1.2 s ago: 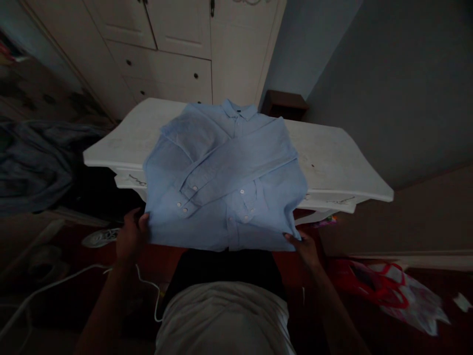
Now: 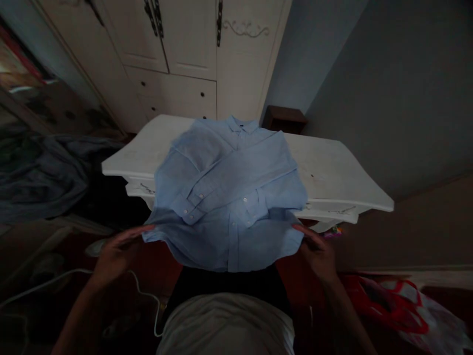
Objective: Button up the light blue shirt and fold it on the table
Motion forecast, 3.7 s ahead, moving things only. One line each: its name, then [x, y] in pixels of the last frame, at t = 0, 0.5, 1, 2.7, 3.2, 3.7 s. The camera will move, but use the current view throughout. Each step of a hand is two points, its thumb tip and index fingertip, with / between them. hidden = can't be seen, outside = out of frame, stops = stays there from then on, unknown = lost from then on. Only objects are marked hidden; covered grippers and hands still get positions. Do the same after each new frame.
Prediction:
light blue shirt: [229, 194] [233, 195] [234, 184] [229, 165] [224, 175] [226, 181]
left hand: [146, 241]/[151, 231] [156, 224]/[153, 224] [179, 214]/[176, 213] [103, 135]/[116, 155] [105, 192]/[158, 196] [144, 246]/[173, 202]
right hand: [296, 241]/[292, 228] [293, 228]/[292, 223] [278, 222]/[274, 220] [336, 145]/[323, 148] [312, 173]/[308, 180] [293, 214]/[274, 201]

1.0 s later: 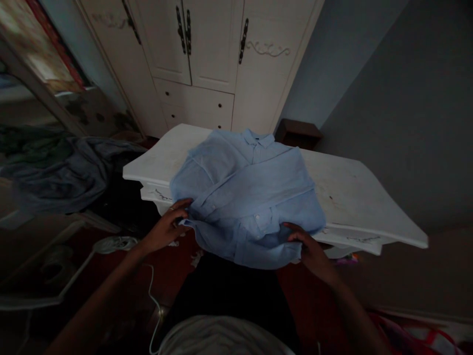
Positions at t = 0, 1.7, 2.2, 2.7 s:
light blue shirt: [248, 199] [252, 186] [242, 192] [242, 196]
left hand: [191, 225]/[187, 223] [136, 148]/[143, 166] [129, 203]/[174, 207] [155, 257]/[187, 213]
right hand: [292, 245]/[289, 243] [371, 174]/[353, 174] [338, 199]/[331, 205] [315, 243]/[292, 224]

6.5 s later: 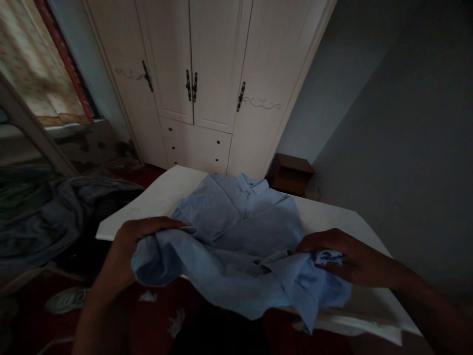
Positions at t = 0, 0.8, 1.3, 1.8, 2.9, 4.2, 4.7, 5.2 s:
light blue shirt: [241, 250] [247, 225] [245, 222] [244, 219] [245, 223] [242, 226] stops
left hand: [178, 239]/[186, 230] [223, 182]/[219, 187] [212, 173]/[207, 175] [219, 170]/[215, 168] [237, 184]/[240, 172] [236, 170]/[231, 176] [227, 171]/[226, 171] [230, 177]/[230, 175]
right hand: [311, 261]/[294, 256] [279, 202]/[276, 200] [289, 193]/[291, 191] [293, 196]/[296, 188] [282, 196]/[277, 197] [273, 186]/[268, 182] [272, 191]/[268, 182] [272, 184]/[269, 188]

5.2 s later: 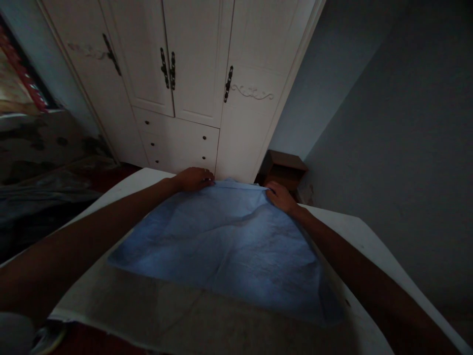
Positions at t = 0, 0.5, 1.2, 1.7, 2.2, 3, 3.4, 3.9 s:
left hand: [213, 184]/[214, 180] [219, 176]/[211, 177] [168, 207]/[154, 210] unknown
right hand: [266, 191]/[263, 195] [261, 189]/[264, 195] [315, 241]/[319, 232] [333, 322]/[336, 324] [345, 317]/[353, 325] [325, 312]/[320, 310] [323, 310]/[320, 306] [355, 332]/[353, 332]

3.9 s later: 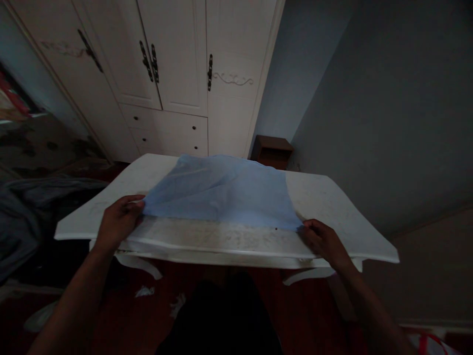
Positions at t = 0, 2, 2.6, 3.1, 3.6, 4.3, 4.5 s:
light blue shirt: [224, 193] [227, 197] [224, 198] [226, 210] [221, 214] stops
left hand: [147, 204]/[146, 199] [177, 178]/[164, 186] [162, 199]/[157, 206] unknown
right hand: [304, 228]/[305, 231] [278, 189]/[284, 190] [295, 223]/[297, 220] [294, 204]/[293, 204] [269, 181]/[277, 183] [281, 191]/[276, 193] [275, 186]/[269, 181]

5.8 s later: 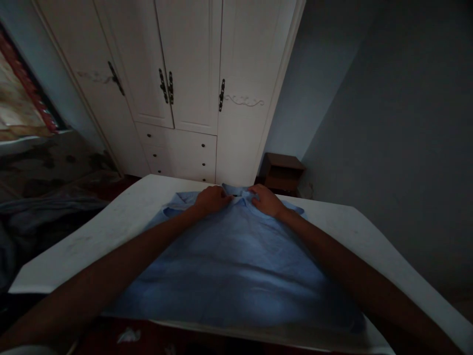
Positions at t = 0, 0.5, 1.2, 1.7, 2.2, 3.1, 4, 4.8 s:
left hand: [234, 196]/[224, 200] [226, 198]/[238, 195] [229, 194]/[234, 187] [222, 189]/[228, 185] [206, 221]/[219, 190] [208, 190]/[205, 183] [240, 190]/[237, 188] [246, 200]/[239, 199]
right hand: [253, 199]/[245, 192] [251, 198]/[246, 192] [239, 194]/[232, 189] [243, 194]/[238, 192] [248, 195]/[242, 191] [252, 211]/[246, 192] [269, 192]/[270, 199] [292, 212]/[297, 209]

